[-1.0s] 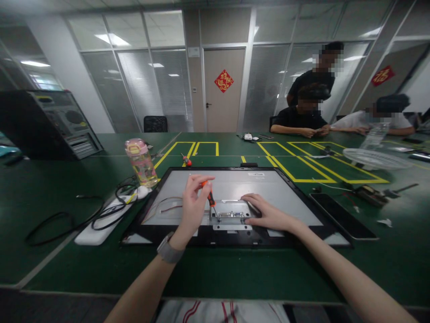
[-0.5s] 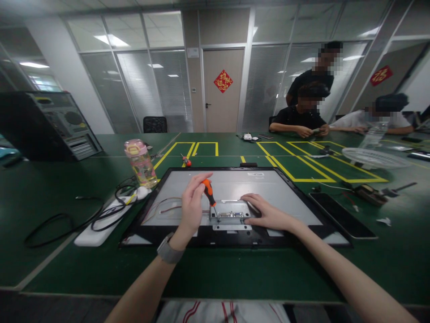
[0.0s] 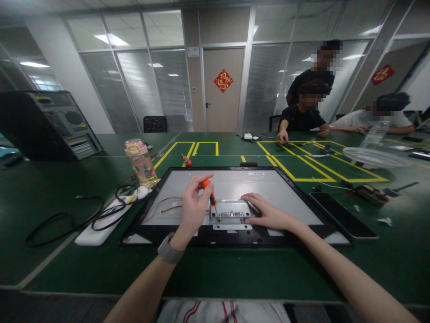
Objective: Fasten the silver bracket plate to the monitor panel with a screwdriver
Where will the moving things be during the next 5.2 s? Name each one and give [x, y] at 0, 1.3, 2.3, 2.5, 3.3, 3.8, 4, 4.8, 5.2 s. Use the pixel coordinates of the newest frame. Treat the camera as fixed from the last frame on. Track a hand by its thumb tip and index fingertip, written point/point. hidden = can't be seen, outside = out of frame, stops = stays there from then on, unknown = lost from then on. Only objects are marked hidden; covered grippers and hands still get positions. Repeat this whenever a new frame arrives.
left hand: [211, 184]/[213, 178] [204, 181]/[210, 177] [208, 182]/[212, 177] [211, 183]/[210, 180] [210, 183]/[213, 180] [209, 181]/[212, 178] [202, 181]/[210, 174] [207, 183]/[210, 178] [211, 183]/[214, 178]

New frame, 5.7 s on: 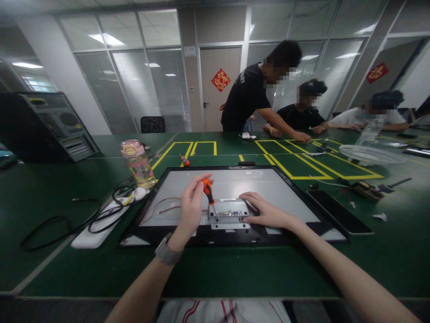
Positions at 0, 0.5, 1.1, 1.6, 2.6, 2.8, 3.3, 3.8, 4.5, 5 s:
left hand: [204, 181]/[211, 176] [210, 186]/[213, 181] [203, 182]/[210, 177] [203, 182]/[210, 173] [208, 184]/[211, 172] [206, 184]/[212, 175] [209, 185]/[213, 174] [208, 189]/[216, 178] [214, 188]/[207, 174] [215, 186]/[202, 181]

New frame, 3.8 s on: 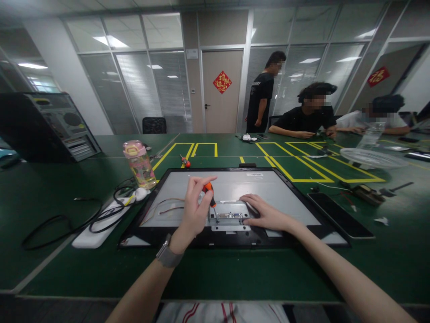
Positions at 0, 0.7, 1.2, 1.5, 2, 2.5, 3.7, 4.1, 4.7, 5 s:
orange and black screwdriver: [212, 199] [210, 194] [217, 197] [219, 198] [221, 200] [221, 199] [231, 201] [240, 200] [232, 200] [229, 201]
left hand: [208, 190]/[216, 179] [214, 189]/[208, 175] [216, 187]/[202, 182] [219, 191]/[207, 184] [222, 194]/[210, 186] [222, 193]/[211, 186] [233, 197]/[228, 183] [241, 189]/[247, 186] [225, 189]/[231, 180] [229, 192]/[231, 184]

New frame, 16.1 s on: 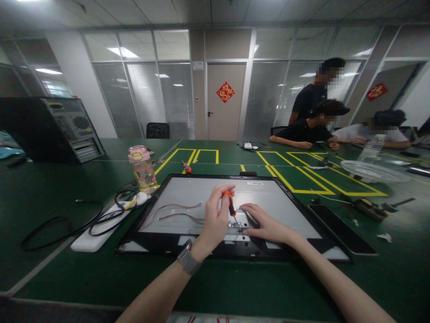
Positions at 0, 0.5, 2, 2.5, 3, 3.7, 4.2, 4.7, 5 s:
left hand: [227, 195]/[235, 189] [230, 195]/[237, 188] [234, 198]/[236, 192] [235, 199]/[231, 198] [233, 197]/[237, 193] [229, 196]/[236, 190] [228, 196]/[235, 184] [234, 199]/[238, 189] [234, 200]/[241, 190]

